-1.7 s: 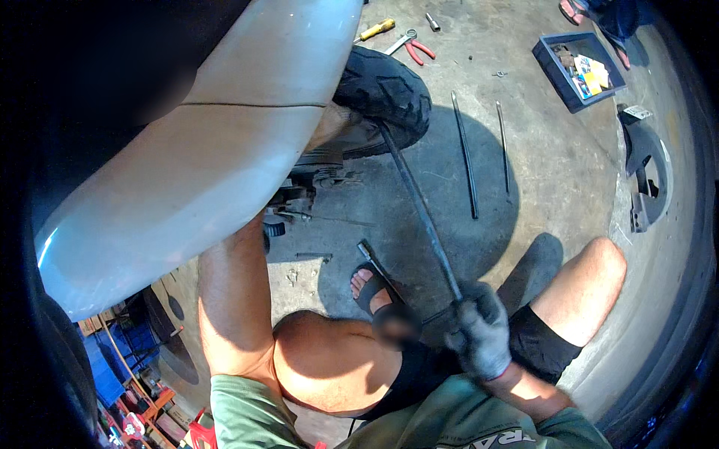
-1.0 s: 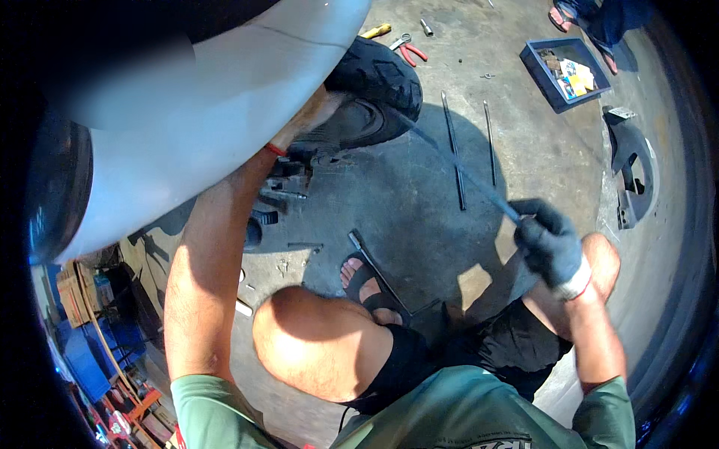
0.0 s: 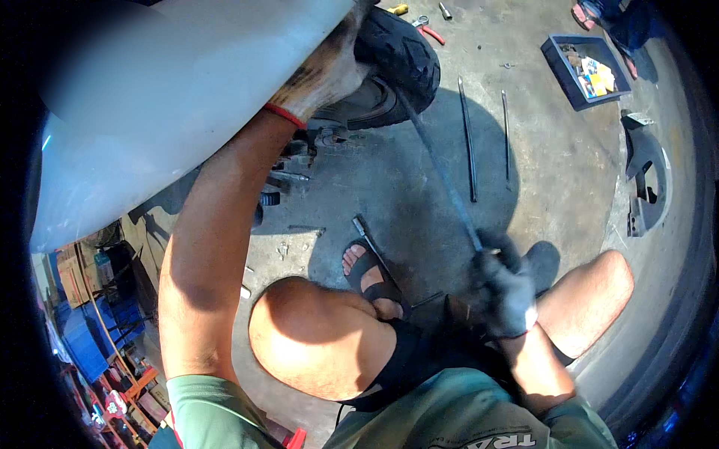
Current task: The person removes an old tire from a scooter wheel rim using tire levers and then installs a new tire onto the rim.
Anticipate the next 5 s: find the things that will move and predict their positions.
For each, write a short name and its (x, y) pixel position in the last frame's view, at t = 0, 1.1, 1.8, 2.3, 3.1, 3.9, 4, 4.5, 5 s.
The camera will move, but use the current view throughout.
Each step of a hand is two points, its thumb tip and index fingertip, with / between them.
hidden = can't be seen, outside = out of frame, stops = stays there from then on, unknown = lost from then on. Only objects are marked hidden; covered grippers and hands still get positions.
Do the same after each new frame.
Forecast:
black scooter tire on its wheel: (388, 70) (398, 72) (398, 71) (407, 69) (399, 71) (398, 74) (395, 75) (403, 74) (397, 77)
long dark tire lever: (446, 180) (478, 183) (499, 143) (452, 192) (449, 184) (491, 133) (462, 176) (460, 185) (435, 197)
left hand: (361, 51)/outside (379, 52)/outside (361, 46)/outside (387, 51)/outside (368, 58)/outside (369, 49)/outside (359, 49)/(358, 1) (378, 43)/outside (372, 57)/(392, 6)
right hand: (480, 259)/(475, 235) (516, 262)/(510, 244) (560, 204)/(545, 190) (473, 266)/(470, 243) (469, 248)/(467, 229) (556, 196)/(540, 182) (499, 237)/(490, 211) (462, 237)/(470, 227) (454, 148)/(474, 124)

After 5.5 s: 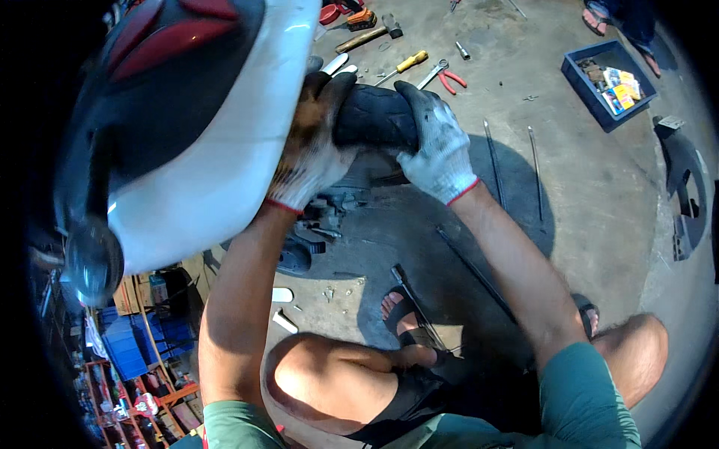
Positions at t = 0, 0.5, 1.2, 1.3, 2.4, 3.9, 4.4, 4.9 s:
black scooter tire on its wheel: (373, 121) (401, 119) (379, 118) (382, 117) (354, 120) (396, 124) stops
left hand: (354, 133)/(351, 73) (367, 139)/(373, 81) (352, 134)/(337, 80) (353, 133)/(339, 79) (434, 174)/(462, 128) (396, 147)/(369, 100) (366, 141)/(350, 74) (410, 148)/(423, 96)
right hand: (398, 143)/(403, 86) (413, 145)/(423, 100) (404, 146)/(418, 97) (405, 145)/(419, 97) (420, 174)/(435, 141) (423, 154)/(445, 115) (408, 157)/(428, 102) (422, 162)/(438, 126)

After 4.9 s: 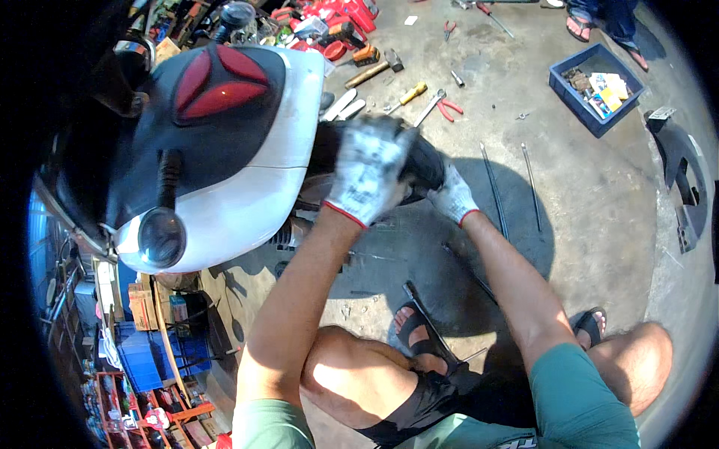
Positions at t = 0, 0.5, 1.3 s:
black scooter tire on its wheel: (388, 159) (378, 151) (363, 182)
left hand: (405, 177)/(410, 132) (356, 164)/(335, 120) (331, 251)/(323, 219)
right hand: (420, 189)/(433, 156) (401, 173)/(414, 131) (506, 234)/(512, 223)

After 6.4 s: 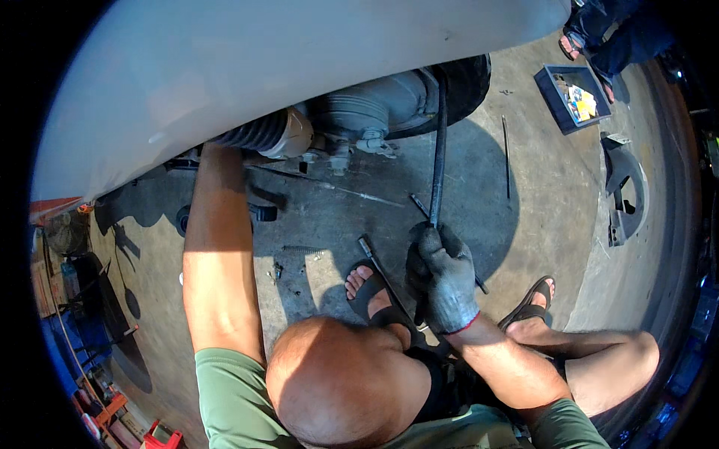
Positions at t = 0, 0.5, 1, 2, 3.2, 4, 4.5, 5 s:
long dark tire lever: (425, 211) (425, 211) (425, 211) (448, 237) (449, 190) (431, 225) (389, 224) (340, 199)
long dark tire lever: (436, 196) (396, 195) (356, 182) (357, 178) (371, 175) (348, 156) (340, 152) (348, 151)
right hand: (427, 226)/(416, 231) (371, 216)/(361, 230) (314, 200)/(311, 206) (453, 255)/(460, 241) (437, 196)/(433, 190) (438, 191)/(429, 201) (388, 183)/(377, 196) (294, 218)/(286, 247)

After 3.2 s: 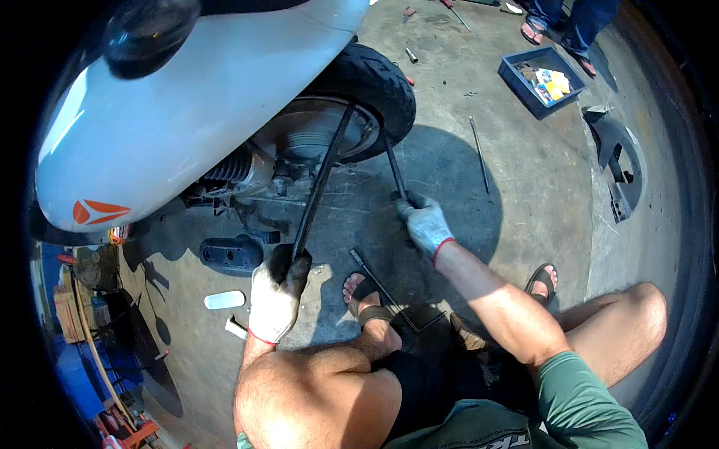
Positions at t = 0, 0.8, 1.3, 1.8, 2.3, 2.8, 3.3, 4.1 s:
long dark tire lever: (403, 193) (353, 228) (302, 233) (271, 215) (257, 200) (277, 192) (312, 180) (295, 180)
long dark tire lever: (318, 191) (314, 182) (305, 180) (313, 177) (324, 161) (331, 152) (324, 158) (283, 171)
left hand: (304, 261)/(303, 263) (289, 232)/(284, 227) (277, 229)/(272, 219) (286, 234)/(282, 222) (293, 232)/(289, 223) (289, 207)/(290, 203) (270, 191)/(287, 197) (242, 214)/(270, 198)
right hand: (398, 201)/(397, 198) (382, 194)/(372, 203) (336, 195)/(327, 206) (273, 233)/(270, 255) (236, 218)/(239, 239) (233, 237)/(229, 254) (484, 164)/(482, 169) (480, 173)/(483, 171)

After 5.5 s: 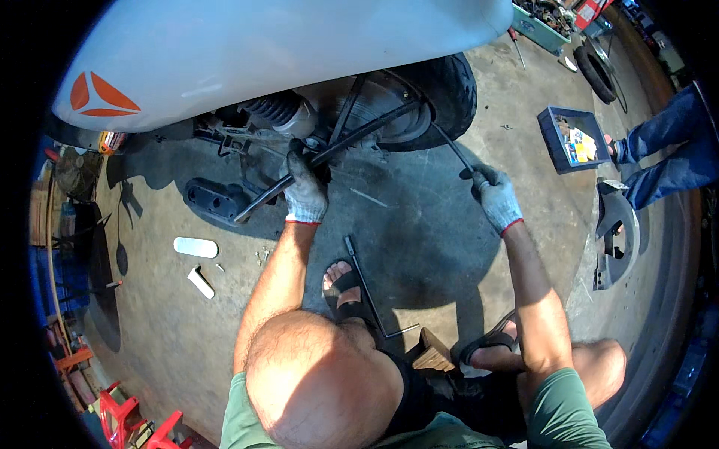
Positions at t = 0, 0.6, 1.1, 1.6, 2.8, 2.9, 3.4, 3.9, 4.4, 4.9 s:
long dark tire lever: (328, 153) (326, 151) (323, 154) (326, 158) (325, 154) (320, 157) stops
long dark tire lever: (339, 126) (341, 124) (339, 125) (344, 131) (330, 141) (326, 141) (325, 145) (323, 152) (316, 143) (315, 137)
short thin tire lever: (462, 157) (458, 158) (444, 166) (425, 187) (418, 175) (404, 178) (383, 173) (392, 176) (383, 173) (402, 180)
left hand: (286, 149)/(303, 138) (300, 150)/(307, 144) (291, 148)/(309, 148) (318, 156)/(309, 148) (281, 153)/(306, 152) (279, 156)/(305, 154) (283, 155)/(306, 159) (289, 154)/(305, 158) (278, 152)/(301, 165) (275, 151)/(302, 164)
right hand: (473, 173)/(463, 176) (470, 171)/(464, 170) (453, 176)/(441, 179) (429, 180)/(425, 191) (393, 200)/(383, 196) (372, 212)/(369, 209) (340, 219)/(341, 213) (353, 218)/(362, 209) (355, 202)/(364, 195) (387, 212)/(394, 201)

